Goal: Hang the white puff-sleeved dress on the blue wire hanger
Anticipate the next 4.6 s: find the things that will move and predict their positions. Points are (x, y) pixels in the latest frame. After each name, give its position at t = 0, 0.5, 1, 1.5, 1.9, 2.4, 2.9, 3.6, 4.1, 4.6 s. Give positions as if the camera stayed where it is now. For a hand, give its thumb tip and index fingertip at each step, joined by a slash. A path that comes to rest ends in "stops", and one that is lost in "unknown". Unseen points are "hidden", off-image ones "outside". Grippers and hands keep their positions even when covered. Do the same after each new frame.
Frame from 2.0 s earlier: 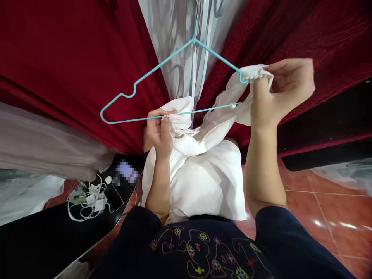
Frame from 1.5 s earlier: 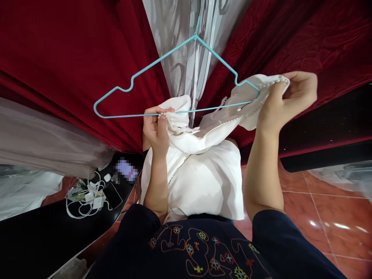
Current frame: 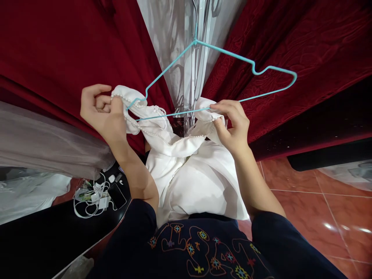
blue wire hanger: (205, 80) (207, 79) (202, 79) (187, 81) (188, 81) (187, 81) (185, 81) (192, 82) stops
white puff-sleeved dress: (189, 167) (193, 166) (189, 163) (193, 157) (192, 157) (193, 159) (194, 158) (193, 159) (195, 161) (195, 162)
left hand: (116, 96)/(111, 91) (183, 120)/(185, 125) (171, 108)/(172, 113) (166, 107)/(165, 113) (166, 108)/(165, 114) (165, 107)/(165, 114) (165, 106)/(165, 113) (173, 118)/(180, 121) (155, 114)/(138, 102) (116, 108)/(122, 101)
right hand: (213, 119)/(210, 110) (213, 115)/(211, 108) (210, 126)/(214, 114) (285, 84)/(311, 80) (258, 69)/(272, 65) (243, 91)/(249, 92) (252, 93)/(246, 87) (197, 109)/(196, 113) (196, 111)/(197, 115) (191, 112)/(199, 115)

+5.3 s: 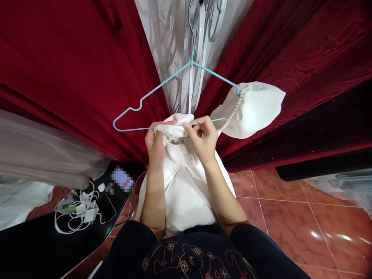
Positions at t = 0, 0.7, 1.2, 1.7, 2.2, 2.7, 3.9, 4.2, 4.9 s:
blue wire hanger: (189, 97) (185, 98) (189, 99) (189, 95) (200, 95) (194, 96) (187, 97) (187, 97) (192, 97)
white puff-sleeved dress: (189, 172) (188, 173) (185, 172) (182, 176) (184, 178) (182, 176) (187, 167) stops
left hand: (163, 125)/(167, 126) (150, 122)/(154, 125) (149, 123)/(156, 125) (155, 124)/(162, 124) (121, 132)/(116, 131) (147, 108)/(145, 102) (144, 118)/(152, 133) (146, 118)/(153, 133) (174, 135)/(181, 134)
right hand: (185, 125)/(192, 127) (239, 103)/(232, 98) (274, 110)/(281, 102) (201, 130)/(197, 124) (210, 126)/(209, 123) (204, 128)/(202, 125) (265, 90)/(284, 85) (231, 99)/(245, 95) (192, 127)/(190, 123)

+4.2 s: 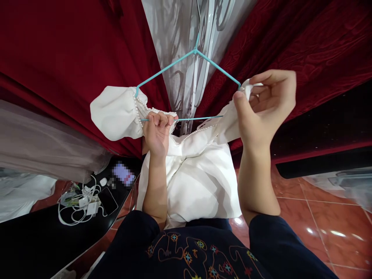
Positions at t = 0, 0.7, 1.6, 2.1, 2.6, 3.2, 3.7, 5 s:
blue wire hanger: (192, 89) (196, 90) (201, 90) (201, 88) (186, 89) (196, 88) stops
white puff-sleeved dress: (189, 161) (187, 163) (185, 162) (186, 164) (189, 166) (188, 169) (185, 172) (186, 167)
left hand: (150, 111)/(155, 127) (178, 128)/(184, 129) (108, 115)/(108, 110) (160, 121)/(167, 120) (153, 119)/(158, 123) (158, 117)/(162, 122) (141, 124)/(142, 124) (170, 115)/(174, 123)
right hand: (239, 91)/(253, 87) (196, 121)/(194, 117) (197, 121)/(197, 121) (195, 120)/(194, 119) (236, 100)/(235, 87) (242, 131)/(246, 123) (207, 122)/(205, 120) (211, 127)/(208, 120)

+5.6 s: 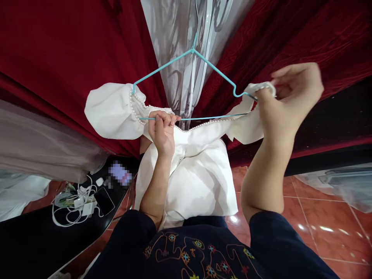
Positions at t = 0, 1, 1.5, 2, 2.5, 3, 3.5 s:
left hand: (157, 110)/(163, 121) (159, 112)/(165, 120) (178, 127)/(186, 129) (140, 102)/(139, 88) (135, 120)/(132, 116) (154, 115)/(158, 116) (156, 117)/(160, 117)
right hand: (262, 93)/(275, 80) (193, 119)/(198, 111) (197, 117)/(197, 123) (197, 118)/(196, 122) (193, 116)/(193, 121) (215, 113)/(228, 101) (267, 89)/(257, 88)

